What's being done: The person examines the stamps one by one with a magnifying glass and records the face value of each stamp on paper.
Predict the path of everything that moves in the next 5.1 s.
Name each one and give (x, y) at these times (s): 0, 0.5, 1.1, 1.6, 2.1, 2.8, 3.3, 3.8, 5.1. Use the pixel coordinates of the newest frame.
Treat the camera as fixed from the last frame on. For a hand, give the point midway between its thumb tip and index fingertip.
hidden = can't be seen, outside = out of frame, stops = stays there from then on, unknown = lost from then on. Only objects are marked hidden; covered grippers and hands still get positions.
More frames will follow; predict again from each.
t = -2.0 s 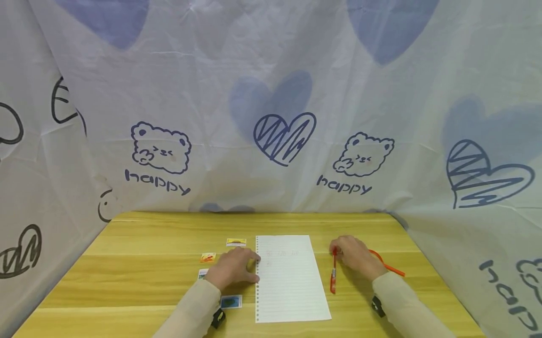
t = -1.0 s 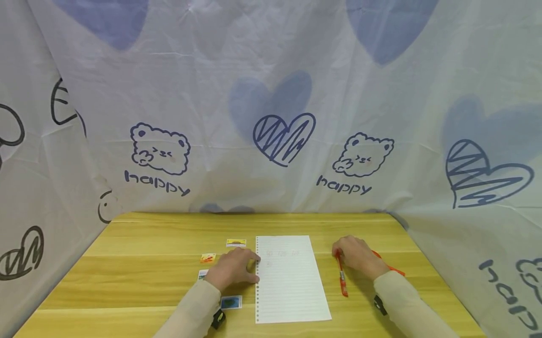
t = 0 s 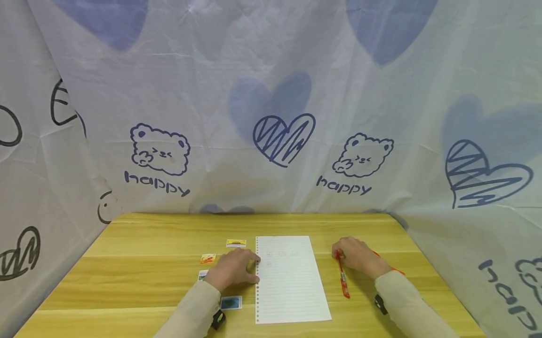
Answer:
orange magnifying glass: (378, 254) (378, 254) (378, 254) (378, 254) (378, 254) (378, 254) (378, 254) (378, 254) (382, 265)
left hand: (259, 266) (259, 266) (259, 266) (259, 266) (259, 265) (239, 255) (219, 260) (208, 268) (203, 272)
right hand: (332, 254) (332, 255) (332, 254) (330, 251) (329, 250) (341, 247) (352, 249) (361, 254) (382, 265)

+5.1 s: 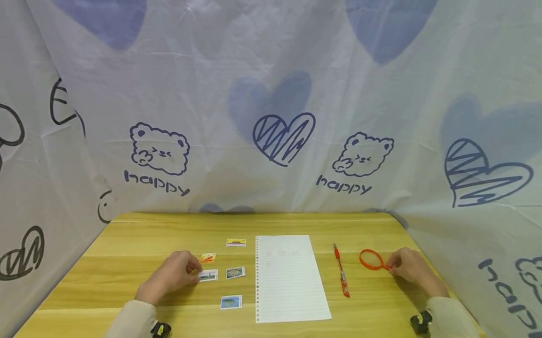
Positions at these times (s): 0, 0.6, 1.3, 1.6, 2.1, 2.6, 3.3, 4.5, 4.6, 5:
orange magnifying glass: (382, 265) (369, 253) (330, 246) (314, 246) (293, 248) (273, 250) (253, 256) (231, 264) (230, 265) (228, 269)
right hand: (382, 264) (368, 253) (333, 246) (319, 245) (298, 246) (279, 247) (260, 252) (241, 260) (240, 260) (237, 264)

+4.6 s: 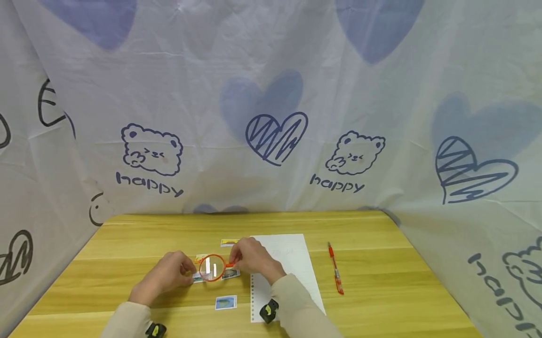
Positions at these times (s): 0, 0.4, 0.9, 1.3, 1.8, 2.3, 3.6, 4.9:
orange magnifying glass: (224, 266) (223, 269) (221, 271) (220, 271) (220, 271) (222, 269) (305, 246) (363, 250)
right hand: (234, 260) (232, 264) (231, 265) (230, 265) (230, 266) (231, 265) (310, 246) (363, 252)

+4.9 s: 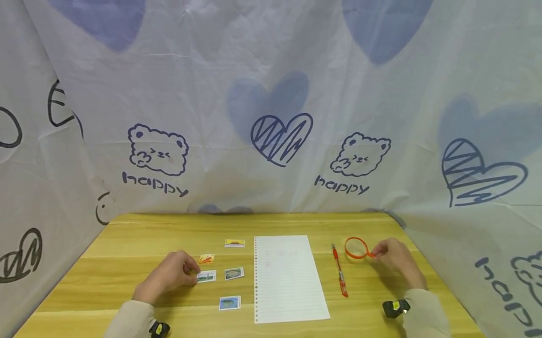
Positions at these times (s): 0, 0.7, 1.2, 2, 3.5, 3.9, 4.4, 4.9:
red pen: (340, 270) (340, 270) (340, 270) (340, 270) (340, 270) (340, 270) (329, 270) (323, 232)
orange magnifying glass: (368, 253) (373, 258) (375, 260) (376, 262) stops
left hand: (202, 272) (201, 271) (201, 272) (201, 272) (259, 268) stops
right hand: (367, 254) (374, 259) (375, 260) (376, 262) (331, 254) (333, 256) (327, 253) (319, 242)

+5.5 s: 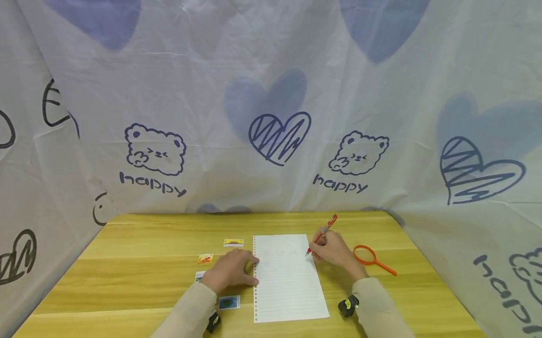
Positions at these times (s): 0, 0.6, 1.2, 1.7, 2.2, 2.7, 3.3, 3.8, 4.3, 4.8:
red pen: (322, 234) (311, 237) (300, 243) (298, 245) (298, 245) (298, 243) (297, 245) (306, 236) (298, 244) (298, 243)
right hand: (308, 241) (294, 243) (282, 250) (281, 251) (280, 251) (281, 250) (281, 252) (287, 242) (281, 252) (282, 250)

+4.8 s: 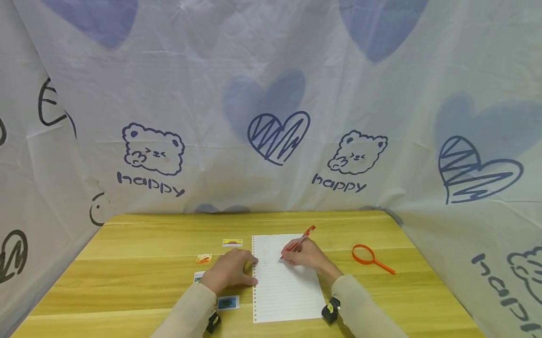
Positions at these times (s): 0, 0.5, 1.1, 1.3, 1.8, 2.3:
red pen: (297, 243) (297, 244) (303, 241) (311, 238) (321, 250) hidden
right hand: (281, 250) (282, 250) (285, 247) (294, 244) (313, 241) unknown

